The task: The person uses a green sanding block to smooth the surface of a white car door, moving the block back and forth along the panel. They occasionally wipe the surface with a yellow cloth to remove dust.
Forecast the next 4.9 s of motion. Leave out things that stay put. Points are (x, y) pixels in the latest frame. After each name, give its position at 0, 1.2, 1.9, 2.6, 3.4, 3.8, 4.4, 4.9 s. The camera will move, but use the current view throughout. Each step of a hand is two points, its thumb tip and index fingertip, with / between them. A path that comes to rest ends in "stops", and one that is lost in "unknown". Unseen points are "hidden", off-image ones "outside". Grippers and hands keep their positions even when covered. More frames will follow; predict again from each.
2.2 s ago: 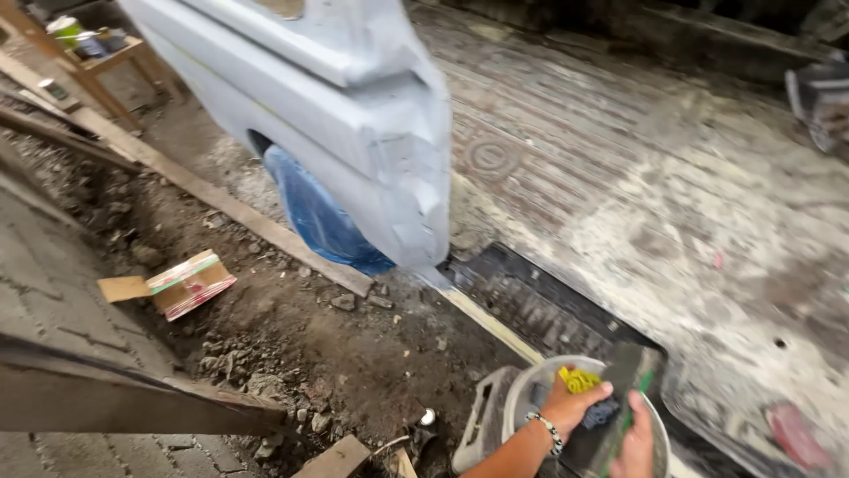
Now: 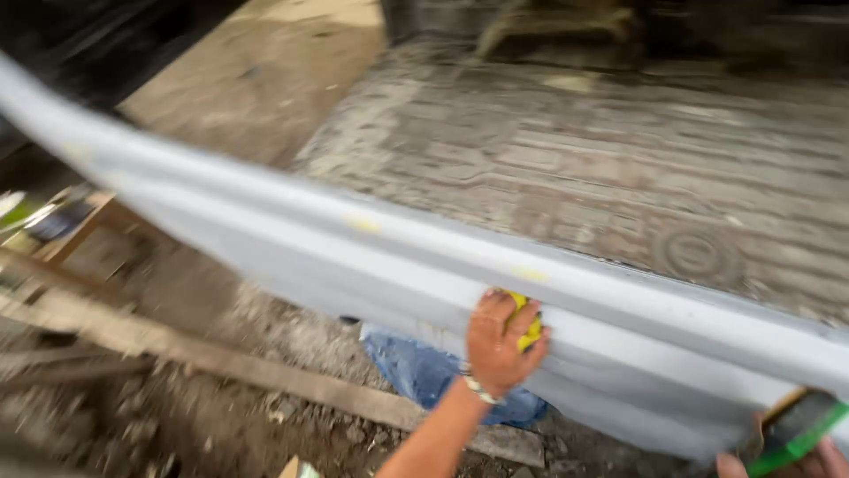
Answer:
green sanding block: hidden (624, 356) (649, 365) (766, 427) (747, 420) (710, 419) (577, 344) (666, 384)
yellow cloth: (524, 323) (620, 310) (605, 318) (641, 329) (797, 379) (613, 320) (625, 320) (624, 326)
left hand: (544, 316)/(528, 290) (564, 326)/(615, 328) (566, 318)/(608, 325) (599, 327)/(646, 340) (748, 386)/(792, 398) (567, 323)/(616, 330) (588, 320)/(630, 325) (588, 327)/(635, 332)

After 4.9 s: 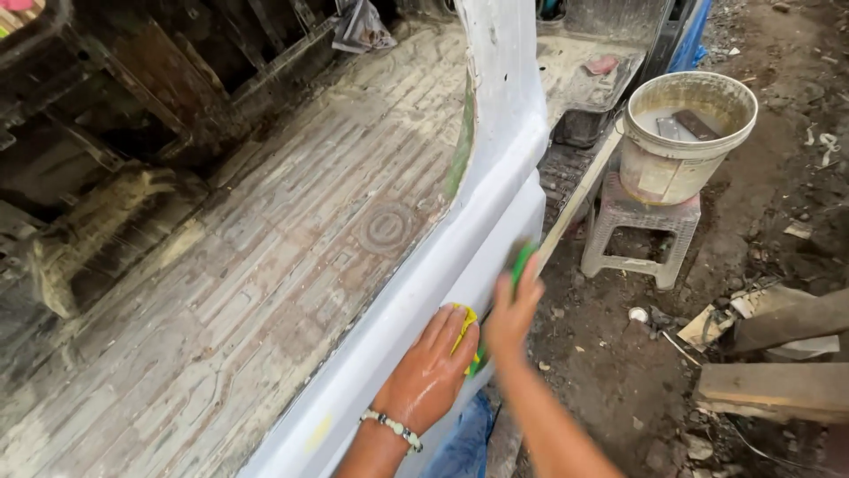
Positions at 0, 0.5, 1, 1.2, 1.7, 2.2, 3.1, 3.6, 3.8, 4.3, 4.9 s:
green sanding block: (504, 303) (547, 233) (501, 321) (525, 276) (533, 255) (514, 303) (473, 391) (453, 408) (467, 435) (447, 429) (423, 462)
yellow cloth: (464, 328) (470, 320) (474, 314) (476, 310) (480, 315) (489, 325) outside outside outside outside outside
left hand: (459, 359)/(471, 321) (465, 348)/(475, 312) (472, 347)/(482, 305) (473, 346)/(483, 305) (477, 348)/(490, 302) (476, 339)/(487, 290) outside outside outside (407, 475)/(429, 441) outside
right hand: (503, 278)/(536, 253) (548, 205)/(573, 188) (513, 283)/(539, 261) (526, 254)/(550, 237) (548, 213)/(570, 198) (496, 286)/(541, 263) (472, 365)/(509, 331) (453, 385)/(494, 347) (458, 411)/(495, 365) (431, 425)/(469, 386) (422, 441)/(462, 401)

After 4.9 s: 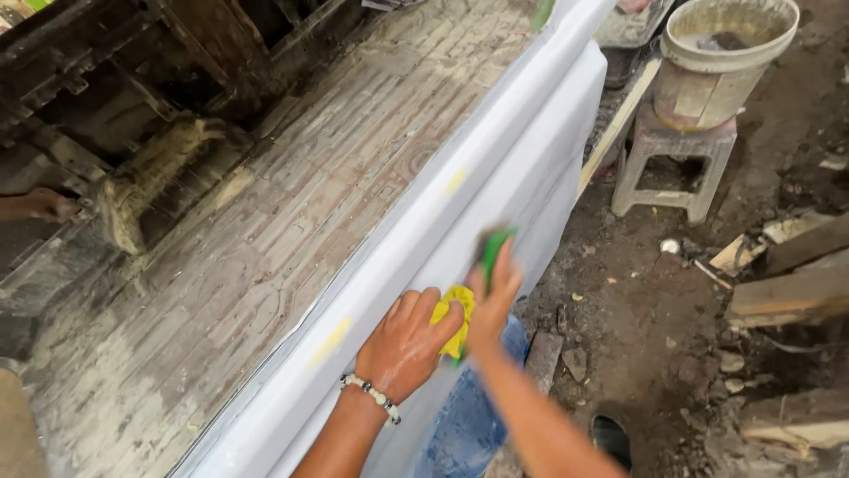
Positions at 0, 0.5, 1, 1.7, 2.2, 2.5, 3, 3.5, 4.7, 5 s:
green sanding block: (480, 285) (524, 236) (513, 262) (495, 292) (511, 265) (494, 296) (517, 266) (493, 302) (573, 154) (539, 182)
yellow cloth: (452, 316) (467, 286) (522, 186) (449, 292) (458, 279) (461, 281) (465, 287) (465, 285) (581, 105) (512, 201)
left hand: (438, 338)/(457, 314) (467, 293)/(478, 269) (525, 210)/(520, 203) (450, 306)/(450, 298) (460, 308)/(459, 293) (466, 306)/(462, 292) (469, 310)/(464, 297) (471, 304)/(465, 290) (566, 136)/(575, 122) (505, 233)/(504, 216)
right hand: (480, 267)/(512, 237) (519, 210)/(544, 192) (513, 249)/(536, 234) (499, 264)/(526, 247) (511, 251)/(535, 234) (500, 270)/(525, 252) (519, 246)/(539, 231) (508, 258)/(531, 238) (569, 126)/(594, 115) (544, 151)/(571, 131)

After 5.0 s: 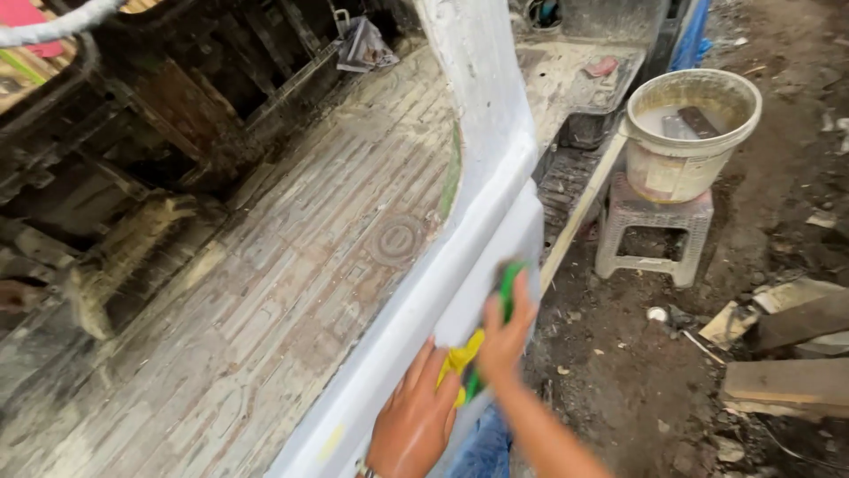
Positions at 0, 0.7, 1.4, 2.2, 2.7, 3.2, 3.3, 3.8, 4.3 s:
green sanding block: (494, 325) (476, 342) (495, 349) outside outside (473, 419) outside outside outside
yellow cloth: (459, 362) (436, 413) (426, 451) outside outside outside outside outside outside
left hand: (450, 402)/(449, 382) (446, 424)/(437, 401) outside/(428, 451) outside outside outside outside outside outside
right hand: (497, 293)/(527, 267) (483, 308)/(515, 278) (486, 328)/(515, 299) outside/(429, 461) (427, 467)/(462, 435) (470, 400)/(497, 375) (444, 451)/(477, 422) outside/(454, 467) (455, 449)/(481, 427)

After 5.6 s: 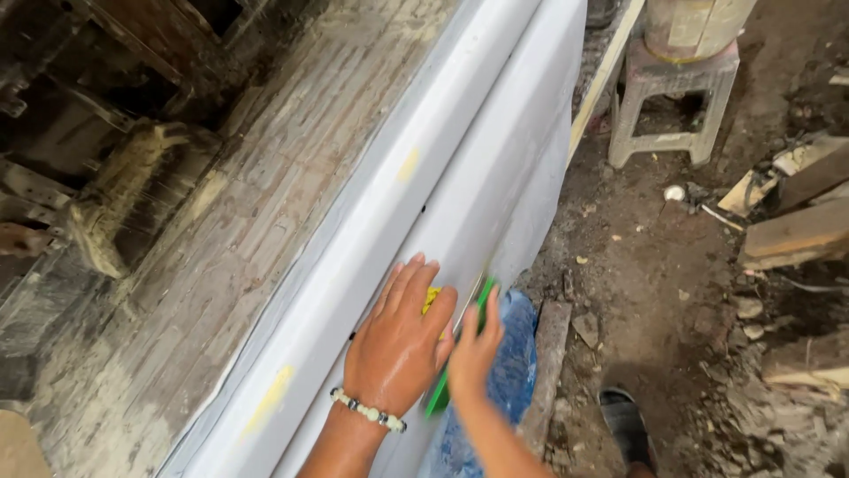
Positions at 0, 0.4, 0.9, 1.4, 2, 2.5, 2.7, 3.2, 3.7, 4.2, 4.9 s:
green sanding block: (460, 345) (437, 382) (466, 360) (446, 390) (489, 304) (492, 298) (433, 420) (465, 351) (506, 256) (509, 270) (471, 356)
yellow cloth: (432, 300) (436, 290) (436, 296) (441, 300) (441, 297) (441, 294) (441, 294) (446, 298) (445, 301) (458, 298) (465, 293)
left hand: (448, 324)/(447, 296) (448, 320)/(452, 289) (447, 319)/(450, 288) (450, 321)/(453, 287) (451, 320)/(455, 291) (453, 322)/(456, 294) (451, 320)/(456, 290) (457, 328)/(460, 294) (458, 334)/(461, 305) (470, 319)/(473, 291) (475, 316)/(479, 285)
right hand: (480, 301)/(500, 285) (456, 328)/(483, 310) (472, 327)/(490, 311) (464, 327)/(481, 310) (493, 276)/(512, 260) (498, 267)/(518, 248) (446, 358)/(475, 336) (470, 315)/(493, 295) (516, 229)/(533, 210) (515, 249)/(532, 228) (472, 323)/(500, 292)

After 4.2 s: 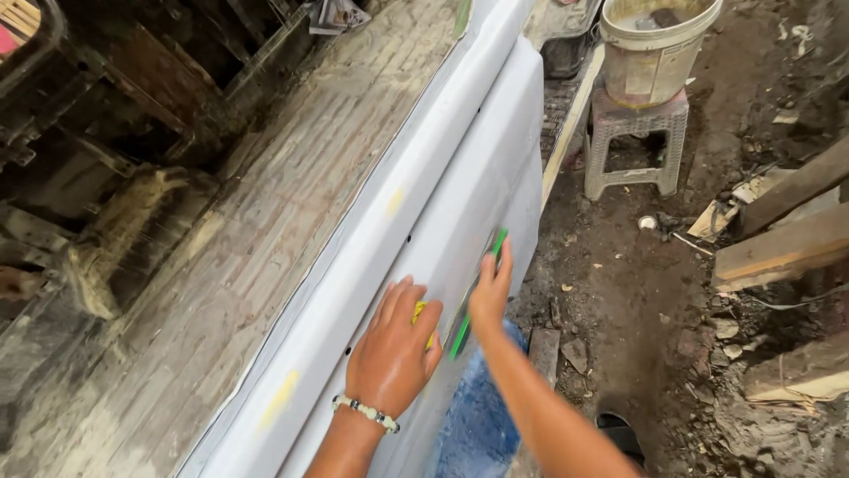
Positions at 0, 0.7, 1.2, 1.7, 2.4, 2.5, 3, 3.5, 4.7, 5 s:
green sanding block: (478, 295) (444, 377) (486, 254) (532, 132) (521, 166) (512, 196) (500, 211) (530, 119) (515, 67) (476, 116)
yellow cloth: (421, 317) (428, 313) (476, 225) (521, 104) (521, 96) (523, 102) (525, 88) (537, 14) (416, 229) (438, 163)
left hand: (433, 336)/(434, 310) (438, 333)/(440, 304) (480, 240)/(482, 223) (525, 121)/(529, 99) (530, 111)/(530, 94) (526, 116)/(529, 100) (526, 103)/(526, 95) (535, 31)/(535, 25) (409, 250)/(419, 221) (434, 189)/(442, 171)
right hand: (481, 274)/(497, 255) (444, 345)/(469, 315) (477, 225)/(507, 194) (521, 125)/(545, 100) (521, 143)/(538, 131) (517, 162)/(535, 147) (508, 168)/(520, 144) (548, 76)/(553, 66) (514, 16)/(537, 3) (471, 76)/(501, 44)

